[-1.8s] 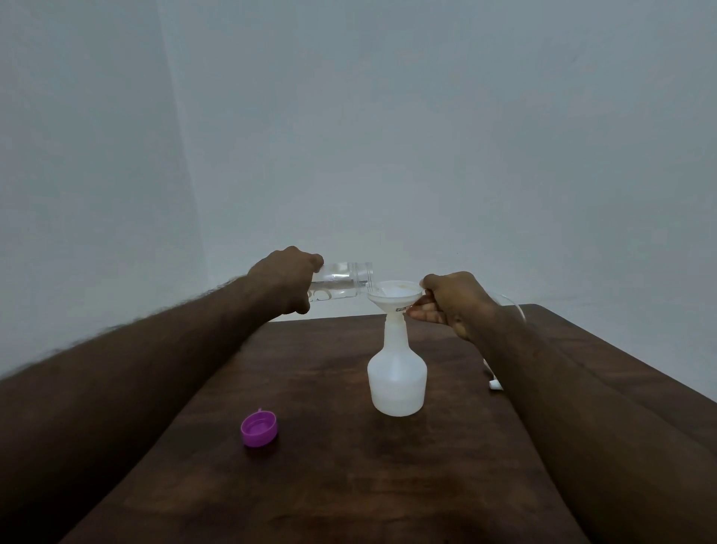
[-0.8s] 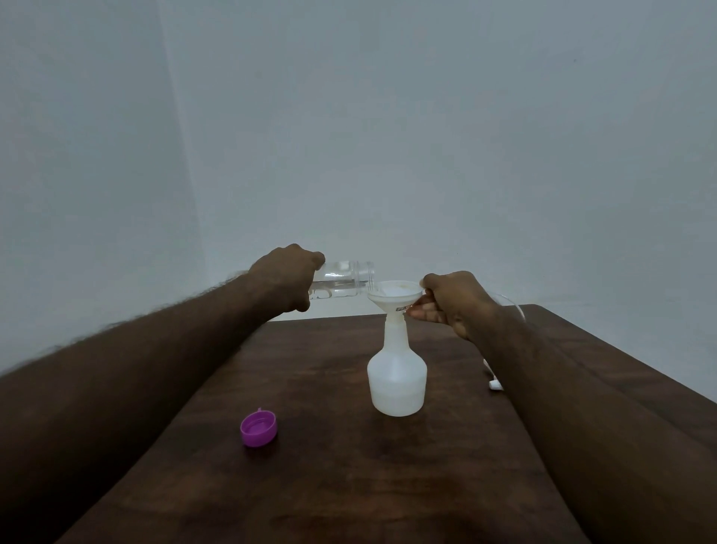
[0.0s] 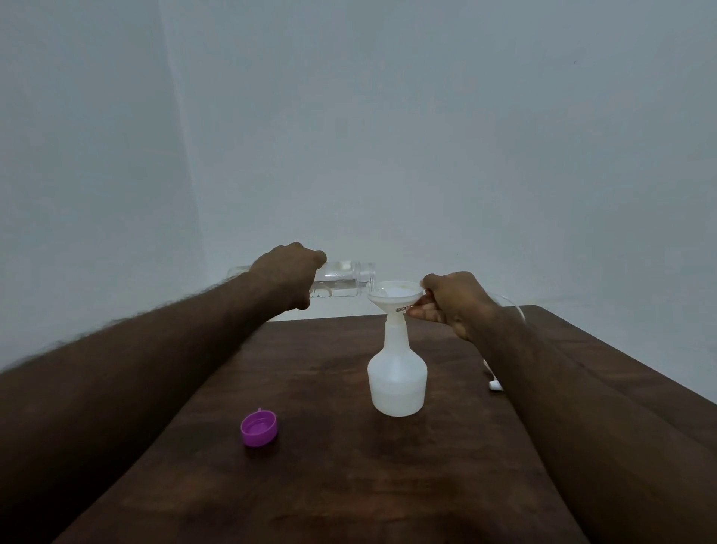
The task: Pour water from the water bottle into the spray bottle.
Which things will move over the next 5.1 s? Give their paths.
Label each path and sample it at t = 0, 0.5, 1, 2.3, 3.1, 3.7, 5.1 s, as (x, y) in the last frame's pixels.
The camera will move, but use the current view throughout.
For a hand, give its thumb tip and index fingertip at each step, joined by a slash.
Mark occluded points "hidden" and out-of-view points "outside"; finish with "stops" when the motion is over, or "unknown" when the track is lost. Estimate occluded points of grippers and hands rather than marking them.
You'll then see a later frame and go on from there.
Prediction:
clear plastic water bottle: (304, 280) (303, 279) (302, 276) (303, 267) (311, 252) (328, 238) (325, 243)
left hand: (299, 295)/(318, 261) (297, 291)/(317, 261) (295, 289)/(315, 260) (295, 274)/(321, 247) (309, 254)/(326, 239) (319, 241)/(341, 232) (318, 246)/(347, 221)

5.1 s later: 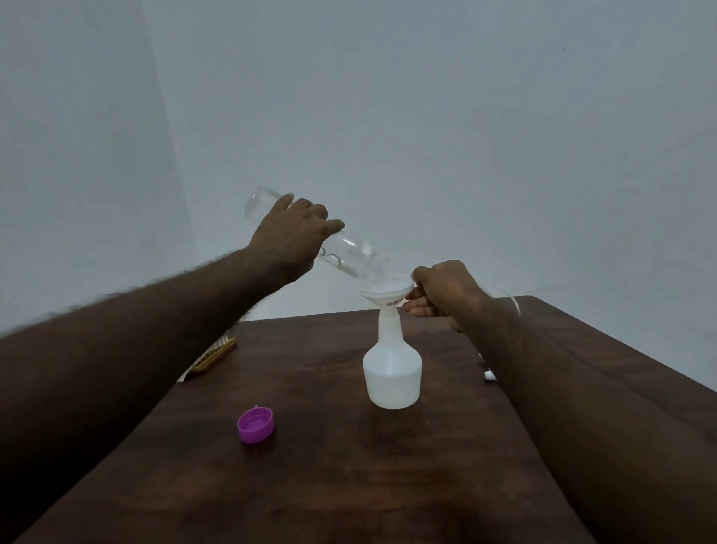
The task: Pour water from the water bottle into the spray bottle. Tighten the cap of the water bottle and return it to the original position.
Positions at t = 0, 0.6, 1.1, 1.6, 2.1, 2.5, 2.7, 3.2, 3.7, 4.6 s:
clear plastic water bottle: (317, 239) (324, 242) (315, 240) (310, 255) (306, 260) (311, 282) (310, 296) (301, 323) (282, 344) (282, 345)
purple bottle cap: (255, 424) (255, 424) (255, 424) (255, 424) (255, 424) (255, 424) (255, 424) (255, 424) (255, 427) (236, 339)
left hand: (311, 242)/(339, 216) (310, 251)/(340, 221) (310, 248)/(338, 223) (304, 256)/(329, 228) (306, 272)/(321, 235) (330, 289)/(300, 270) (330, 302)/(299, 284) (322, 328)/(291, 310) (306, 359)/(271, 340) (253, 350)/(227, 335)
right hand: (418, 280)/(412, 288) (415, 280)/(411, 287) (417, 281)/(412, 289) (416, 280)/(410, 287) (418, 279)/(413, 286) (421, 266)/(421, 278) (428, 263)/(430, 277) (391, 276)/(401, 309) (264, 430)/(277, 420) (264, 349)/(314, 315)

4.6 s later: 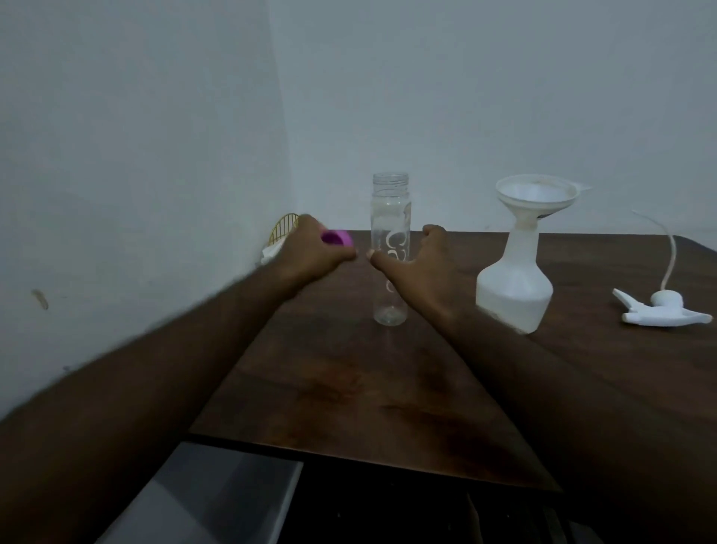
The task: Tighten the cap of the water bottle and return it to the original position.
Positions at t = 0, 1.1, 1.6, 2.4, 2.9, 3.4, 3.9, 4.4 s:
purple bottle cap: (336, 240) (388, 182) (390, 182) (394, 187) (389, 190) (394, 189) hidden hidden
left hand: (357, 252)/(329, 233) (402, 181)/(383, 168) (374, 175)/(366, 178) (372, 186)/(363, 187) (351, 190)/(364, 195) (362, 177)/(380, 179) (429, 178)/(406, 182) (437, 169)/(403, 190)
right hand: (374, 250)/(427, 222) (372, 245)/(391, 215) (373, 243)/(394, 212) (376, 245)/(396, 212) (375, 245)/(398, 213) (375, 247)/(399, 217) (368, 252)/(394, 235) (373, 257)/(391, 237)

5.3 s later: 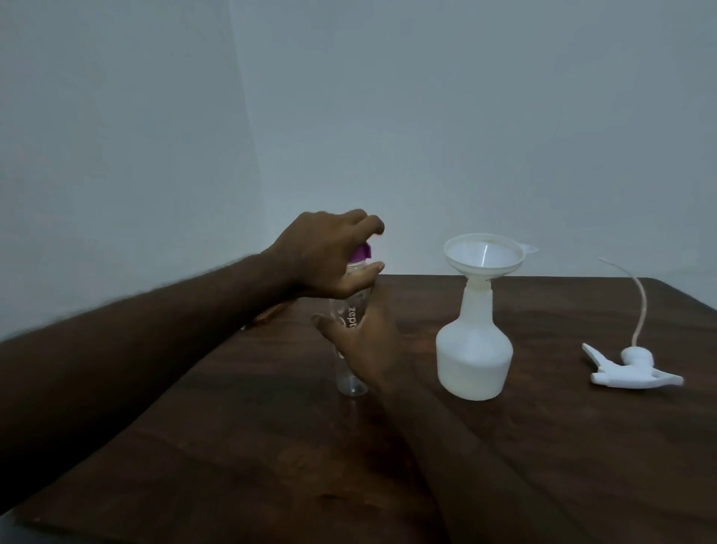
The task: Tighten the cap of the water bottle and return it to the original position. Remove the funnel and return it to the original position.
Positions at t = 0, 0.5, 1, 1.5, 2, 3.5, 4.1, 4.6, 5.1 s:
clear plastic water bottle: (351, 319) (317, 309) (316, 270) (329, 244) stops
purple bottle cap: (358, 251) (313, 245) (316, 221) (327, 205) stops
left hand: (385, 266)/(377, 230) (341, 334)/(325, 298) (324, 295)/(321, 281) (330, 266)/(324, 265) (337, 264)/(328, 260) (411, 309)/(415, 296) (482, 314)/(464, 295) (478, 326)/(452, 301) (476, 329)/(448, 303)
right hand: (317, 313)/(348, 276) (312, 346)/(344, 307) (324, 299)/(331, 288) (336, 271)/(345, 271) (339, 265)/(349, 267) (413, 334)/(403, 319) (516, 230)/(503, 260) (513, 245)/(502, 263) (530, 254)/(528, 263)

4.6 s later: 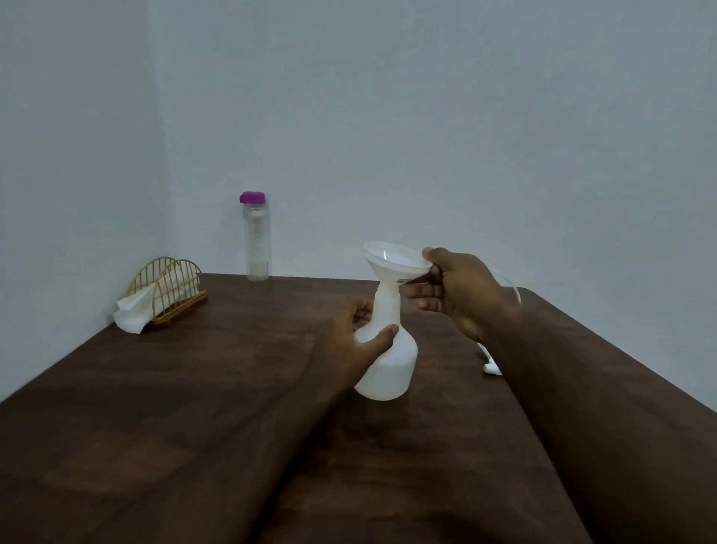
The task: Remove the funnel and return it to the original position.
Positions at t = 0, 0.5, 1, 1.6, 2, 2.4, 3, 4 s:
white plastic funnel: (395, 262) (409, 257) (419, 256) (413, 257) (403, 258) (393, 261) (423, 246) (404, 258)
right hand: (428, 251)/(419, 267) (442, 259)/(440, 267) (445, 270)/(444, 271) (443, 267)/(439, 269) (435, 254)/(420, 261) (429, 255)/(410, 265) (453, 263)/(448, 261) (440, 261)/(421, 265)

